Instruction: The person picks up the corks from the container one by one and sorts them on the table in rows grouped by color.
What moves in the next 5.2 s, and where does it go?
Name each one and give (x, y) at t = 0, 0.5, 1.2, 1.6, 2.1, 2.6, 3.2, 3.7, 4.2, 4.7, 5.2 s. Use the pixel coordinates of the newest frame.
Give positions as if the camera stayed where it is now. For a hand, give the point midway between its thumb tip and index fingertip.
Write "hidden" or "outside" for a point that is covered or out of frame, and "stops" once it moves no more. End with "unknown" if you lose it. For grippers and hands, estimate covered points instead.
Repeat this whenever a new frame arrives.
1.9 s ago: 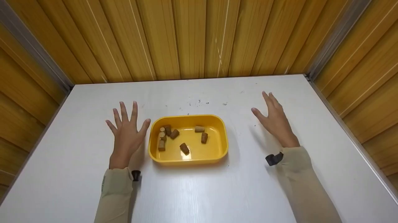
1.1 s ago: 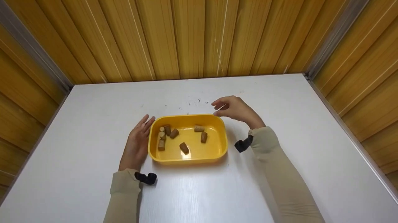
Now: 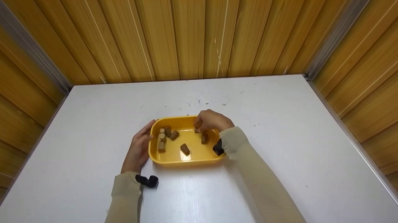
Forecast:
light tan cork: (198, 130) (196, 132) (196, 136) (196, 135) (196, 131) (198, 125) (208, 116) (220, 114) (230, 115) (233, 119) (235, 120)
right hand: (200, 131) (200, 135) (195, 138) (195, 136) (196, 134) (200, 128) (210, 119) (222, 117) (233, 118) (237, 121) (237, 121)

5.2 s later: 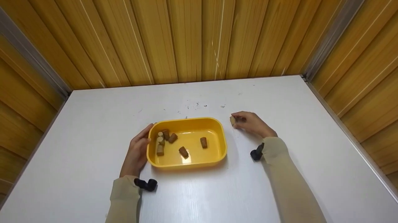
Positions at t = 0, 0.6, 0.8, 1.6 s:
right hand: (236, 123) (236, 122) (236, 123) (235, 115)

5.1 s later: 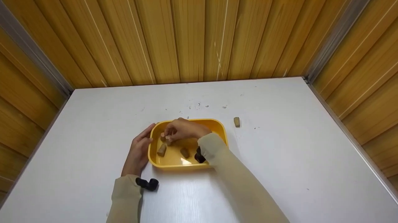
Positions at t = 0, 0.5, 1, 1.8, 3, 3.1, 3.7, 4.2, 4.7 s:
light tan cork: (169, 140) (177, 134) (190, 126) (213, 115) (236, 115) (238, 116) (243, 119) (246, 120) (245, 122)
right hand: (170, 141) (177, 133) (191, 125) (214, 116) (238, 118) (240, 119) (246, 121) stops

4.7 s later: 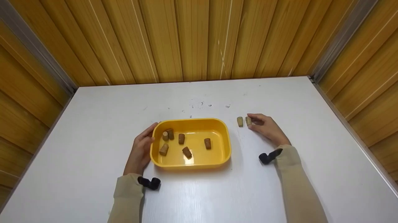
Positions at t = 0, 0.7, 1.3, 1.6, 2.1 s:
right hand: (251, 122) (252, 122) (252, 119) (250, 115) (233, 111)

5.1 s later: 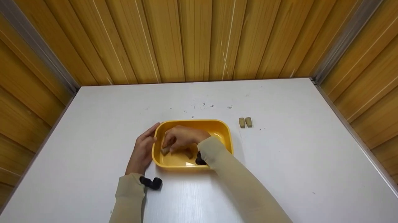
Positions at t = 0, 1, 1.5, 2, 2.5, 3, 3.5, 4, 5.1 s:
light tan cork: (165, 151) (171, 148) (180, 136) (198, 127) (218, 120) (233, 119) (245, 118) (252, 115) (256, 121)
right hand: (170, 153) (174, 149) (183, 137) (201, 128) (220, 122) (234, 120) (246, 118) (253, 117) (259, 123)

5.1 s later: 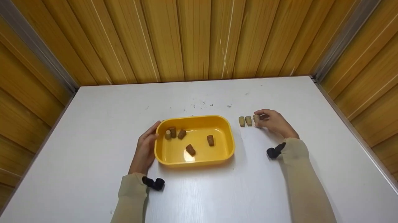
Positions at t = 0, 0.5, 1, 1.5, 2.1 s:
right hand: (259, 121) (258, 122) (258, 122) (258, 118) (248, 108)

